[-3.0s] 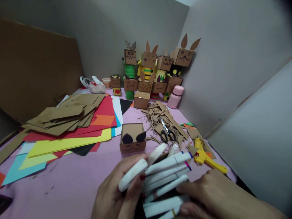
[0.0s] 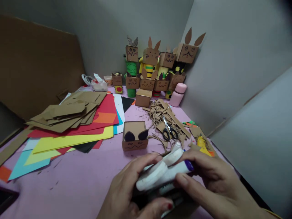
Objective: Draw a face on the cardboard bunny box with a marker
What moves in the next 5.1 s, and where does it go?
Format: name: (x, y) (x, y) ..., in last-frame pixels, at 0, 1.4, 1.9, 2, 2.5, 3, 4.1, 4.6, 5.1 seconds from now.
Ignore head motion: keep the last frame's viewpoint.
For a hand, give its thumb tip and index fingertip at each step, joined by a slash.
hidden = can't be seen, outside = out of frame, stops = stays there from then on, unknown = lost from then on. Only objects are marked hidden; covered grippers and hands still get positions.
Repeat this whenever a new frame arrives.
white-handled scissors: (158, 171) hidden hidden hidden (89, 172) stops
bunch of white markers with colored caps: (173, 173) (163, 179) (167, 179) (166, 178) (180, 175) (184, 177) (140, 159) (138, 161) (134, 162)
right hand: (178, 178)/(173, 176) (192, 181)/(183, 178) (194, 190)/(183, 182) (193, 190)/(182, 182) (192, 185)/(184, 171) (200, 170)/(190, 167) (169, 200)/(156, 193) (161, 184)/(158, 183) unknown

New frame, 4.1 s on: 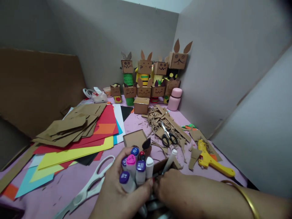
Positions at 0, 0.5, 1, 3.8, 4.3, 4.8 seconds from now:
bunch of white markers with colored caps: (136, 169) (134, 171) (131, 173) (139, 177) (160, 169) (173, 169)
left hand: (153, 176)/(140, 154) (147, 178)/(141, 157) (146, 177)/(138, 159) (148, 180)/(143, 164) (166, 180)/(168, 160) (174, 186)/(180, 156)
right hand: (171, 211)/(158, 204) (162, 194)/(160, 192) unknown

